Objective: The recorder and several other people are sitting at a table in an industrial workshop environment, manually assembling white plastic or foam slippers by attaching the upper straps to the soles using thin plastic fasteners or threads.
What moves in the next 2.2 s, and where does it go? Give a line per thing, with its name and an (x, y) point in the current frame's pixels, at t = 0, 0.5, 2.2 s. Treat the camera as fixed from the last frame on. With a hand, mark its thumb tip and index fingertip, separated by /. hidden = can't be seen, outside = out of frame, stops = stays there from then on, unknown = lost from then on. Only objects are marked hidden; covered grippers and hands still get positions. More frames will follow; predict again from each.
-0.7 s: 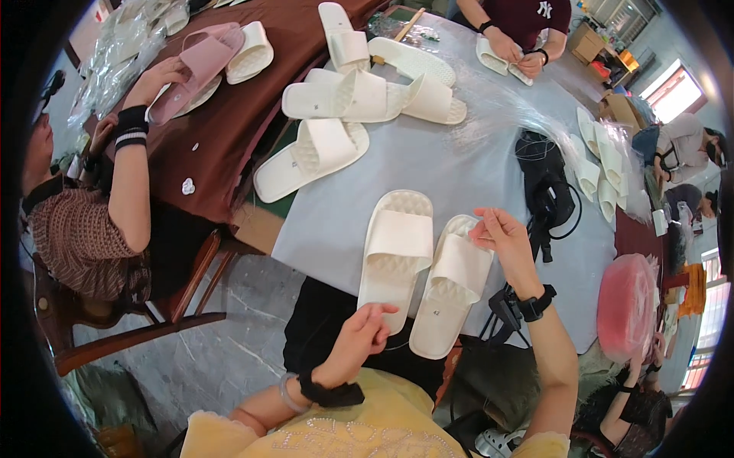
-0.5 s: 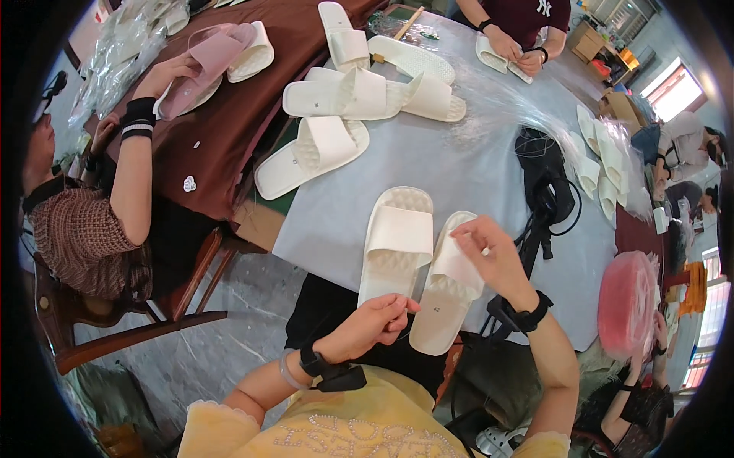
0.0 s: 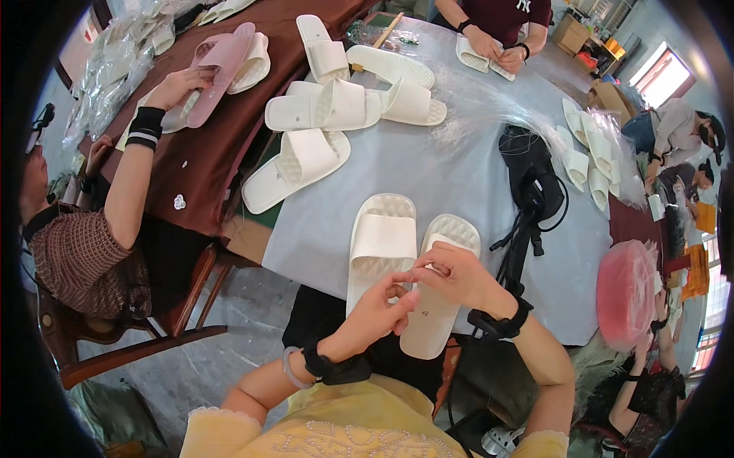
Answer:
white slide slipper: (382, 259) (381, 262) (392, 276)
thin clear plastic thread: (411, 278) (391, 224) hidden
left hand: (418, 295)/(422, 300) (375, 270)/(382, 270) (405, 225)/(413, 221)
right hand: (420, 277)/(418, 269) (406, 210)/(405, 215) (441, 249)/(434, 239)

